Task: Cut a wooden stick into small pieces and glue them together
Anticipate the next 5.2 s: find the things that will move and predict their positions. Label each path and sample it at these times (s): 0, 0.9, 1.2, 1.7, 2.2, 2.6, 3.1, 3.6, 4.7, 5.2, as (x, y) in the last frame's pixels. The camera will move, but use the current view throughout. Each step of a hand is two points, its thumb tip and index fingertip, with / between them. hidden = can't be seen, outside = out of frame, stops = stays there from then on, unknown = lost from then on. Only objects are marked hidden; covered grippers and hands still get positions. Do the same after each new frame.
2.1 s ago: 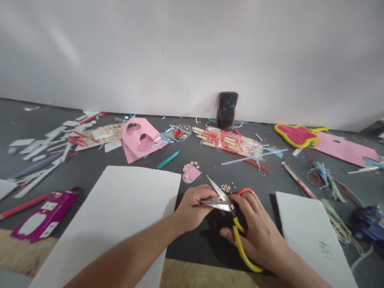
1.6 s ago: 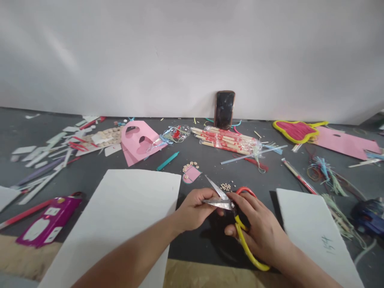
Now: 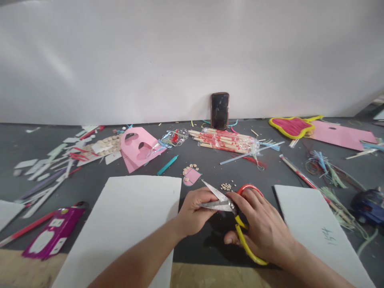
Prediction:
scissors with red and yellow handles: (236, 211) (238, 213) (236, 211) (236, 211) (238, 213) (236, 210) (236, 210) (237, 205) (234, 224) (225, 217)
left hand: (221, 205)/(225, 210) (225, 203)/(225, 211) (222, 201)/(222, 208) (220, 201)/(221, 212) (223, 202)/(226, 209) (222, 199)/(225, 207) (222, 201)/(225, 212) (222, 191)/(223, 201) (259, 226)/(242, 223) (232, 203)/(237, 243)
right hand: (225, 231)/(227, 196) (231, 221)/(230, 203) (226, 225)/(228, 197) (226, 225)/(227, 197) (231, 218)/(230, 202) (228, 224)/(229, 198) (224, 237)/(226, 194) (232, 213)/(237, 196) (224, 252)/(227, 262) (218, 243)/(232, 260)

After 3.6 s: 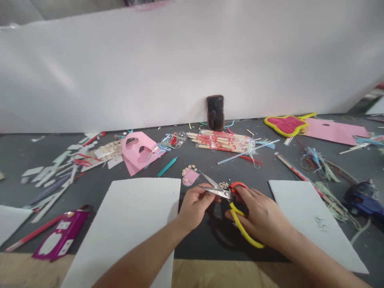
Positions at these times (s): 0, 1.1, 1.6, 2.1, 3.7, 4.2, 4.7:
scissors with red and yellow handles: (234, 201) (230, 218) (222, 213) (220, 214) (220, 212) (220, 214) (225, 214)
small wooden stick piece: hidden (213, 193) (207, 192) (206, 192) (205, 191) (205, 192) (209, 183)
left hand: (218, 187)/(220, 198) (251, 217)/(238, 218) (228, 199)/(234, 236) (230, 203)/(235, 231) (228, 202)/(242, 232) (228, 201)/(236, 236) (236, 225)/(224, 197)
right hand: (229, 209)/(234, 193) (221, 245)/(224, 254) (216, 238)/(229, 252) (210, 229)/(225, 251) unknown

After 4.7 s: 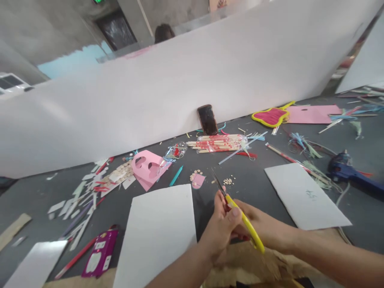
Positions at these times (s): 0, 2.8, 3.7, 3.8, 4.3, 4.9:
scissors with red and yellow handles: (230, 202) (222, 189) (287, 181) (292, 181) (293, 185) (294, 186)
left hand: (237, 208)/(228, 191) (227, 200)/(214, 181) (216, 175)/(215, 170) (219, 171)/(217, 168) (227, 177)/(229, 180) (228, 170)/(230, 170)

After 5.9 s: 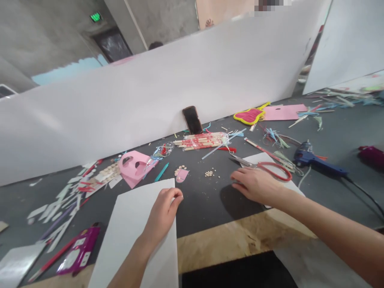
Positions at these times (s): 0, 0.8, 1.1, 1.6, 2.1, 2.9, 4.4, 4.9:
scissors with red and yellow handles: (258, 167) (258, 167) (254, 170) (256, 164) (207, 176) (206, 183) (207, 188) (207, 187)
small wooden stick piece: hidden (175, 215) (180, 206) (198, 181) hidden hidden hidden hidden
left hand: (181, 195)/(182, 198) (169, 215)/(173, 216) (175, 206)/(179, 208) (198, 179)/(199, 183) (188, 177)/(189, 182) (188, 176)/(188, 182) (189, 180)/(188, 184) (190, 180)/(190, 184)
right hand: (237, 183)/(236, 182) (225, 163)/(221, 161) (259, 167)/(257, 162) (258, 166)/(262, 159) (209, 189)/(206, 168) (208, 196)/(204, 177) (205, 202)/(204, 182) (207, 196)/(204, 182)

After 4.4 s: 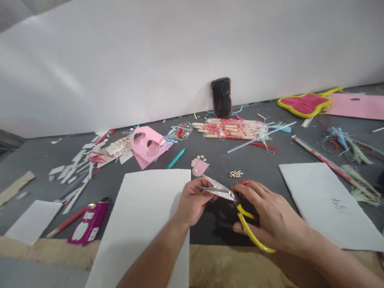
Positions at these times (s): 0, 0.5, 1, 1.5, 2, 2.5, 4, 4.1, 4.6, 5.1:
left hand: (217, 189)/(213, 191) (217, 188)/(214, 190) (217, 190)/(214, 195) (218, 190)/(216, 196) (219, 191)/(217, 195) (220, 195)/(220, 198) (224, 189)/(221, 196) (223, 189)/(221, 197) stops

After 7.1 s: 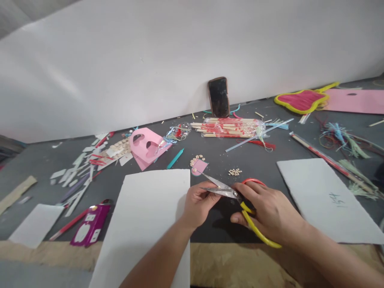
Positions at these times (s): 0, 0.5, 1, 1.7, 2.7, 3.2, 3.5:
right hand: (231, 213)/(233, 190) (230, 214)/(233, 187) (235, 208)/(236, 195) (230, 217)/(232, 185) (230, 218)/(231, 183) (236, 208)/(233, 189) (233, 209)/(232, 186)

